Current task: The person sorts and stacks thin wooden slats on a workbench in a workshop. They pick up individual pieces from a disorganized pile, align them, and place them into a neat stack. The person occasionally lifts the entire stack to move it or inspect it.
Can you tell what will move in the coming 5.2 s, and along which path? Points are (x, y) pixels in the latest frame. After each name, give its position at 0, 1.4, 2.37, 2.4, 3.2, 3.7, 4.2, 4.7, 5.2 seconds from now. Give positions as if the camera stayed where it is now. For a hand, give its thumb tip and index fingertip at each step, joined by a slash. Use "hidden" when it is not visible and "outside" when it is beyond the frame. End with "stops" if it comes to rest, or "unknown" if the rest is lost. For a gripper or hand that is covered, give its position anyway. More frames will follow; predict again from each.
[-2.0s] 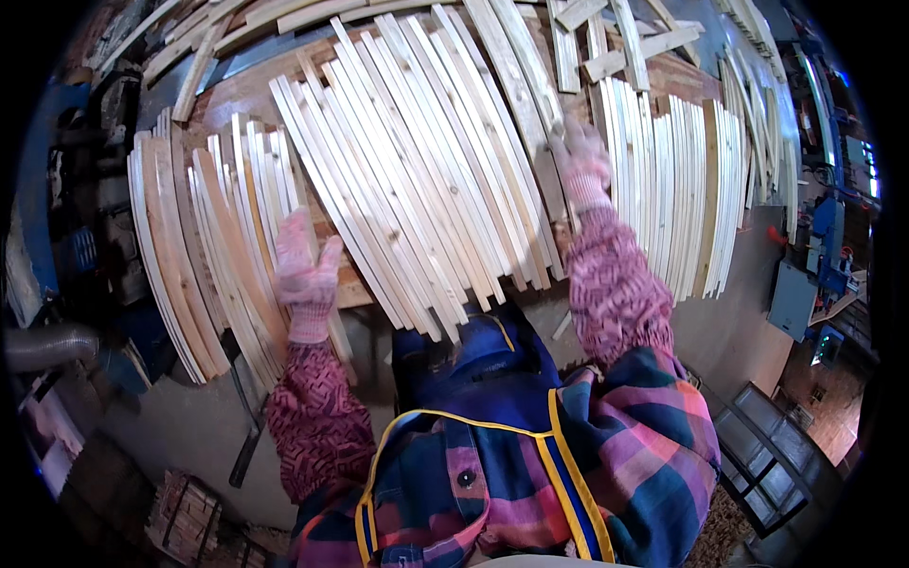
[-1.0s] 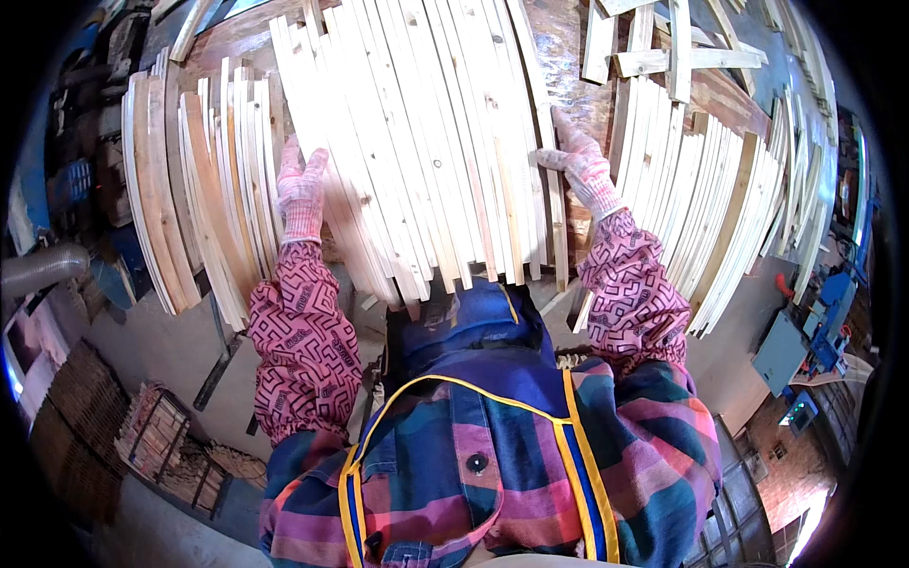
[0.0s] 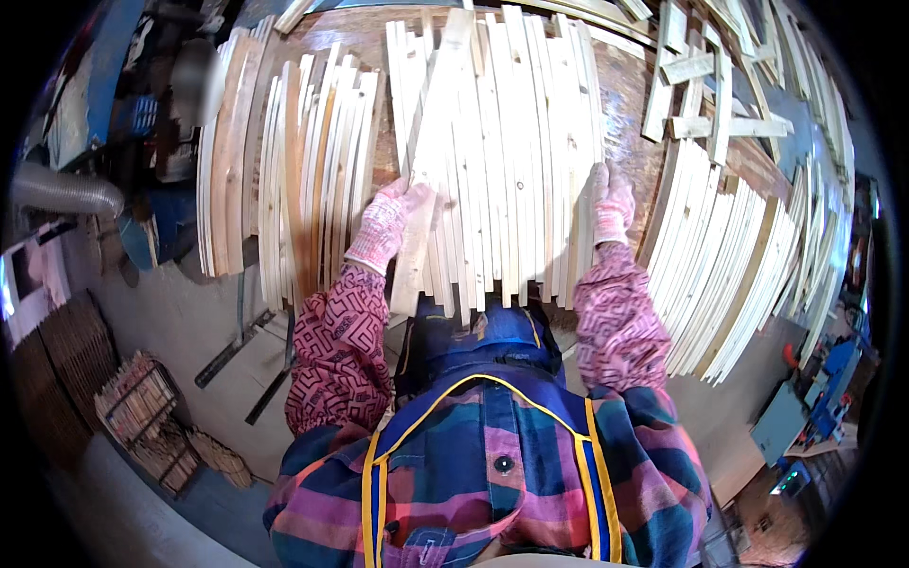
wide batch of aligned wooden slats: (500, 163) (500, 163) (492, 192) (494, 190) (528, 75) (599, 10) (519, 195) (511, 211) (513, 216)
broad pale wooden slat: (430, 163) (237, 125) hidden hidden hidden hidden hidden hidden hidden
thin pale wooden slat: hidden outside (598, 197) (600, 195) hidden hidden hidden hidden hidden
left hand: (424, 177)/(432, 175) (232, 172)/(198, 149) (403, 145)/(379, 120) (403, 136)/(376, 116) (358, 120)/(354, 86) (448, 26)/outside (419, 192)/(403, 163) (445, 209)/(399, 178) (429, 213)/(403, 177)
right hand: (600, 163)/(613, 159) (554, 70)/(579, 57) (615, 137)/(622, 126) (607, 131)/(619, 119) (669, 144)/(663, 105) (712, 94)/(711, 77) (610, 264)/(614, 228) (593, 228)/(610, 221) (602, 222)/(627, 201)

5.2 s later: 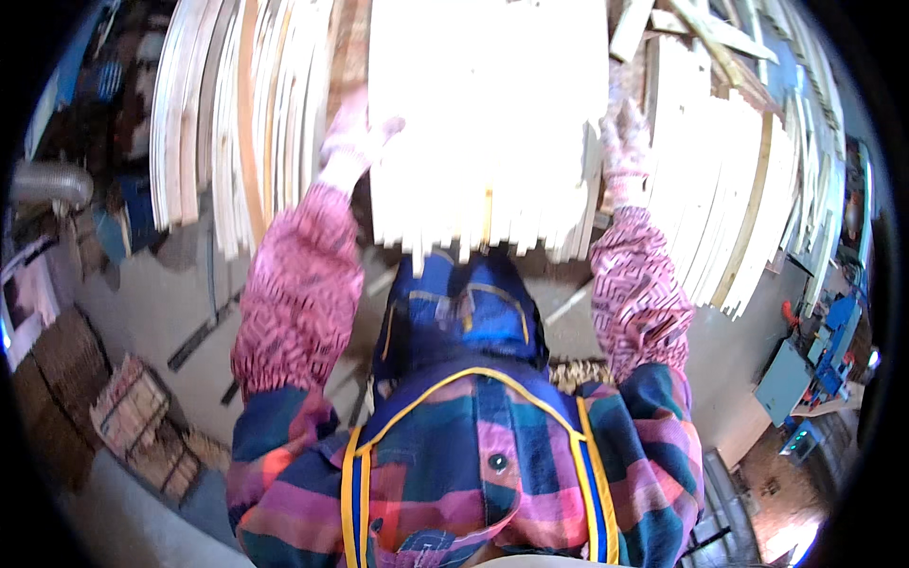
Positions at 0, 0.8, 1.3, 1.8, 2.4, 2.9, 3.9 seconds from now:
wide batch of aligned wooden slats: (486, 114) (492, 180) (690, 211) (706, 174) (707, 171) (714, 161) (726, 103)
left hand: (390, 125)/(359, 93) (388, 212)/(382, 170) (599, 215)/(590, 153) (642, 157)/(612, 120) (652, 165)/(625, 124) (660, 191)/(638, 143) (667, 126)/(649, 113)
right hand: (590, 119)/(614, 96) (568, 246)/(593, 188) (698, 278)/(712, 235) (751, 209)/(763, 215) (762, 205)/(777, 213) (720, 91)/(734, 81) outside

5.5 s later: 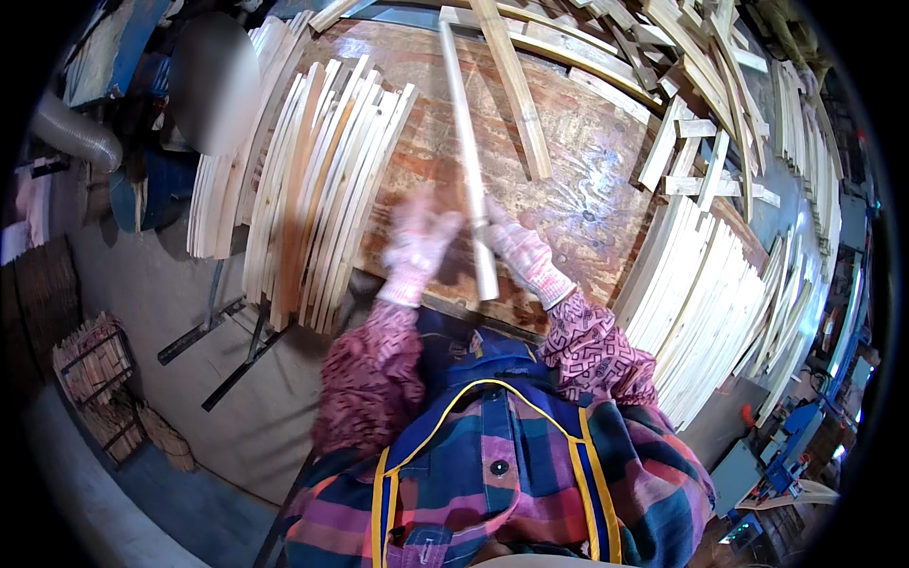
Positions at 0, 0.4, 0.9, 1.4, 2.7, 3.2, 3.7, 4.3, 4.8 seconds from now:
straight pale wooden slat: (466, 156) (440, 140) (439, 167) (463, 168) (421, 195) stops
tan wooden slat: (514, 78) (505, 43) (516, 144) (476, 159) hidden hidden hidden hidden hidden
light wooden slat: hidden hidden hidden (522, 55) (459, 164) (448, 150) (334, 148) (301, 171) (301, 171)
long pale wooden slat: hidden hidden hidden hidden outside (573, 110) hidden hidden hidden
flat pale wooden slat: hidden hidden hidden hidden hidden hidden (444, 6) (410, 34) (396, 133)
left hand: (454, 222)/(423, 187) (437, 246)/(421, 217) (436, 229)/(432, 215) (483, 213)/(466, 205) (444, 287)/(432, 247) (450, 256)/(431, 216) (329, 245)/(312, 212) (369, 119)/(363, 105) (393, 236)/(371, 203)
right hand: (488, 231)/(490, 216) (509, 146)/(535, 106) (526, 249)/(523, 238) (477, 282)/(475, 268) (590, 55)/(596, 45) (592, 138)/(562, 145) (459, 58)/(474, 33) (419, 80)/(410, 84) (492, 16)/(499, 2)

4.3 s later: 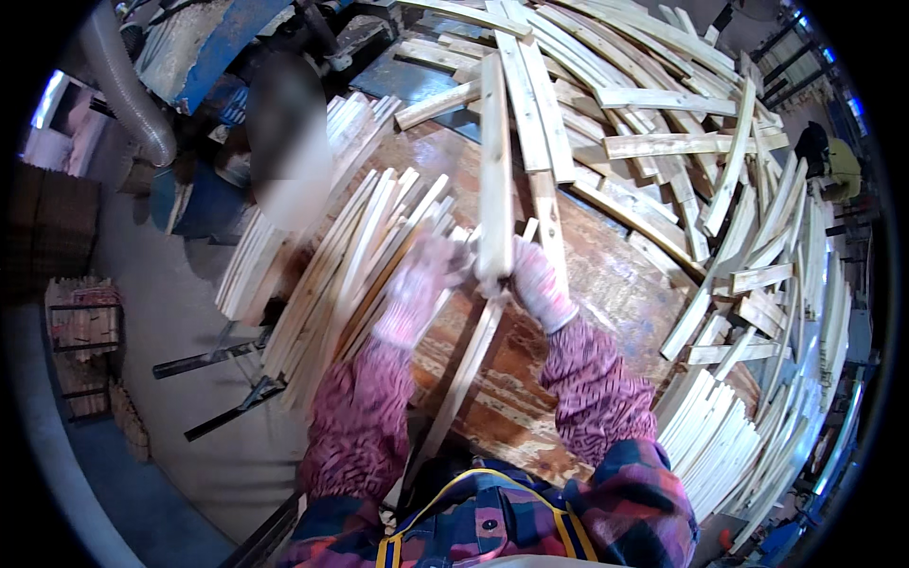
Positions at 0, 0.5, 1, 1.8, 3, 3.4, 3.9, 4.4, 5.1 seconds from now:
flat pale wooden slat: (494, 163) (454, 259) (429, 315) (429, 315) hidden hidden hidden hidden hidden
knotted pale wooden slat: (523, 92) (562, 110) (491, 310) (499, 297) (493, 323) stops
knotted tan wooden slat: (547, 220) (547, 220) (547, 220) (553, 156) (394, 214) (330, 212) (333, 188) (330, 189) (342, 203)
broad wooden slat: hidden hidden hidden hidden (587, 115) (579, 268) (562, 253) (575, 256) (508, 284)
slim wooden slat: hidden hidden hidden hidden hidden (702, 215) (702, 215) (702, 215) (693, 172)
left hand: (439, 255)/(434, 233) (430, 369)/(417, 332) (456, 410)/(426, 366) (464, 404)/(463, 377) (365, 283)/(358, 272) (302, 255)/(295, 241) (304, 241)/(307, 216) (323, 216)/(316, 191) (434, 366)/(433, 333)
right hand: (497, 229)/(486, 229) (577, 167)/(586, 151) (484, 430)/(491, 402) (539, 257)/(553, 233) (644, 196)/(660, 178) (573, 394)/(603, 373) (557, 355)/(594, 328) (579, 358)/(592, 360) (663, 247)/(688, 228)

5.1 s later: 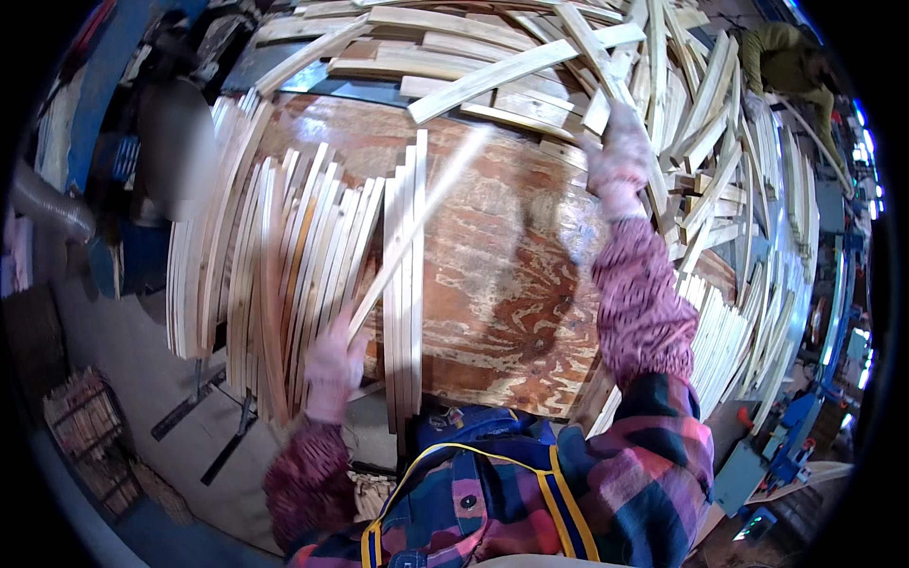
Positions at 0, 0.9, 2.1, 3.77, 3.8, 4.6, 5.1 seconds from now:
broad wooden slat: (416, 230) (444, 251) hidden hidden hidden hidden hidden
slim wooden slat: (596, 60) (448, 274) (448, 274) hidden hidden hidden hidden
white slat with dark knots: hidden hidden hidden hidden hidden (610, 225) (516, 309)
left hand: (368, 338)/(356, 304) (451, 324)/(385, 274) (436, 250)/(405, 217) (454, 330)/(415, 278) (455, 331)/(416, 278) (603, 252)/(594, 238) (478, 399)/(474, 379)
right hand: (581, 145)/(604, 119) (464, 264)/(467, 256) (506, 60)/(486, 70) (737, 395)/(758, 396) (741, 376)/(762, 376) (600, 280)/(597, 282) (597, 122)/(630, 105)

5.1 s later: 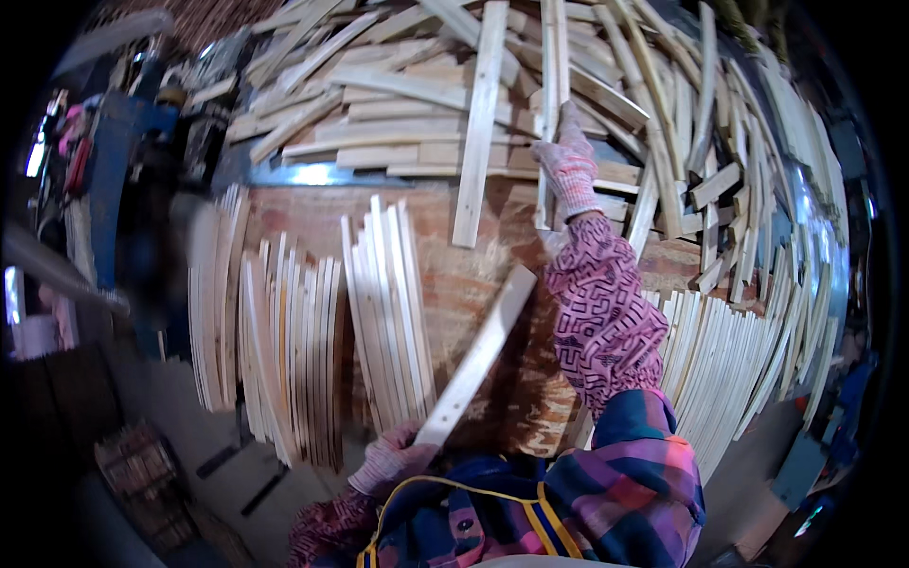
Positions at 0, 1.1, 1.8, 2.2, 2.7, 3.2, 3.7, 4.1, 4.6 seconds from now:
white slat with dark knots: (476, 358) (499, 365) hidden hidden hidden hidden hidden hidden hidden
long beige wooden slat: (554, 99) (482, 312) (752, 281) hidden hidden hidden hidden hidden hidden
small bunch of wooden slats: hidden hidden hidden (540, 85) (538, 69) (593, 89) (473, 279) (486, 273) (441, 288)
left hand: (436, 445)/(437, 426) (495, 376)/(466, 337) (549, 447)/(565, 420) (509, 379)/(510, 346) (485, 359)/(479, 327) (543, 271)/(496, 190) (494, 294)/(466, 262) (496, 327)/(463, 288) (468, 368)/(445, 332)
right hand: (528, 148)/(567, 115) (493, 400)/(485, 379) (705, 351)/(735, 332) (632, 142)/(656, 110) (617, 146)/(612, 110) (620, 78)/(600, 65) (489, 341)/(502, 323) (585, 362)/(613, 332) (524, 141)/(533, 105)

